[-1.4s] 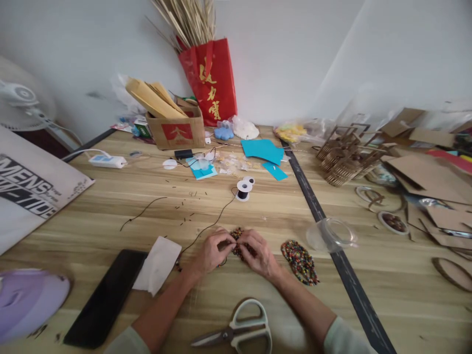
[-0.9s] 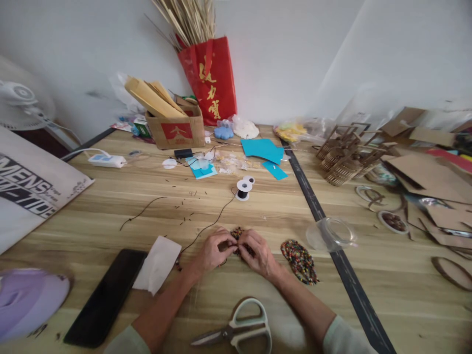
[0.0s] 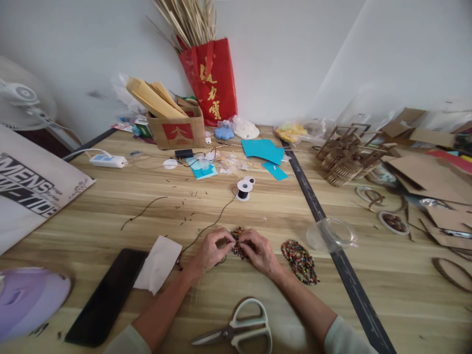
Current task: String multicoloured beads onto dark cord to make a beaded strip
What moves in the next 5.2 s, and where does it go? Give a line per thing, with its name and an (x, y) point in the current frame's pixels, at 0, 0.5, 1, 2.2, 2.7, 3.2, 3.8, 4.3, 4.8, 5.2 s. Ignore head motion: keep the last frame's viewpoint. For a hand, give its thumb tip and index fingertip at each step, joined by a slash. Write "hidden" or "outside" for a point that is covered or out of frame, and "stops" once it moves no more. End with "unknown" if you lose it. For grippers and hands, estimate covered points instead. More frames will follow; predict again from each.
right hand: (240, 245)/(238, 245) (240, 246)/(238, 245) (240, 246)/(238, 246) (240, 246)/(238, 244) (239, 247)/(237, 245) (239, 247)/(237, 246) (239, 247)/(238, 245) (239, 247)/(238, 245) (240, 248)/(235, 247) (240, 257)/(232, 255)

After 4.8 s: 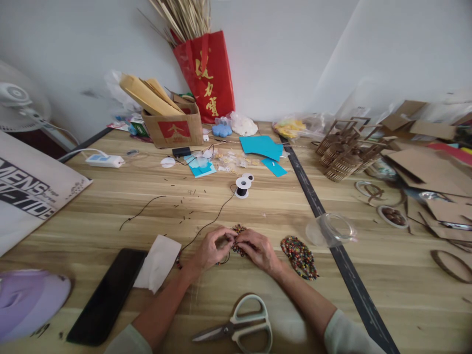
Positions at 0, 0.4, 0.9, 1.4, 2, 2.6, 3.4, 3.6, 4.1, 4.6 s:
left hand: (231, 243)/(238, 239) (227, 238)/(234, 238) (236, 249)/(235, 248) (234, 244)/(233, 246) (231, 238)/(230, 240) (231, 238)/(230, 241) (231, 239)/(230, 242) (232, 240)/(232, 243) stops
right hand: (239, 246)/(234, 245) (239, 254)/(231, 253) (240, 250)/(233, 247) (243, 243)/(237, 243) (248, 232)/(245, 235) (243, 241)/(243, 243) (240, 243)/(238, 244) stops

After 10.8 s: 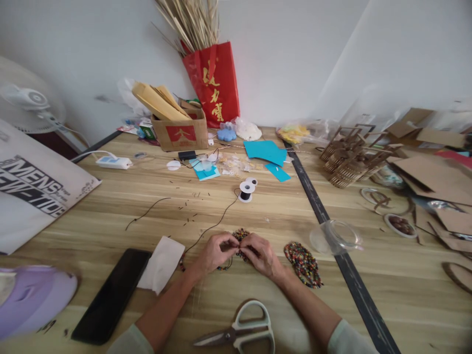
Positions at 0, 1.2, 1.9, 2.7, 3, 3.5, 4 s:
dark cord strung with multicoloured beads: (223, 267) (214, 271) stops
left hand: (238, 249)/(239, 249) (220, 263)/(221, 265) (241, 251)/(241, 251) (239, 249)/(238, 252) stops
right hand: (242, 250)/(240, 252) (243, 249)/(242, 252) (242, 251)/(239, 253) (254, 235)/(250, 235) (264, 241)/(260, 242) stops

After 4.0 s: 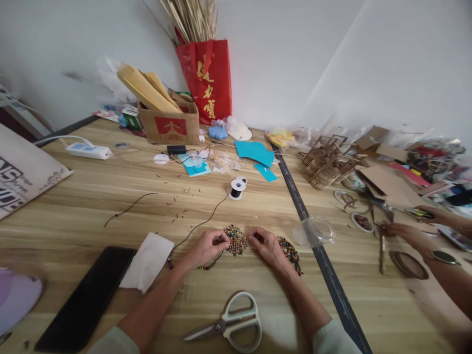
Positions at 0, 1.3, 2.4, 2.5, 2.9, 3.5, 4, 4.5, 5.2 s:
right hand: (251, 237)/(250, 241) (252, 242)/(248, 243) (250, 240)/(248, 242) (249, 239)/(248, 242) (236, 242)/(233, 244) (235, 240)/(232, 240) (234, 242)/(231, 242) stops

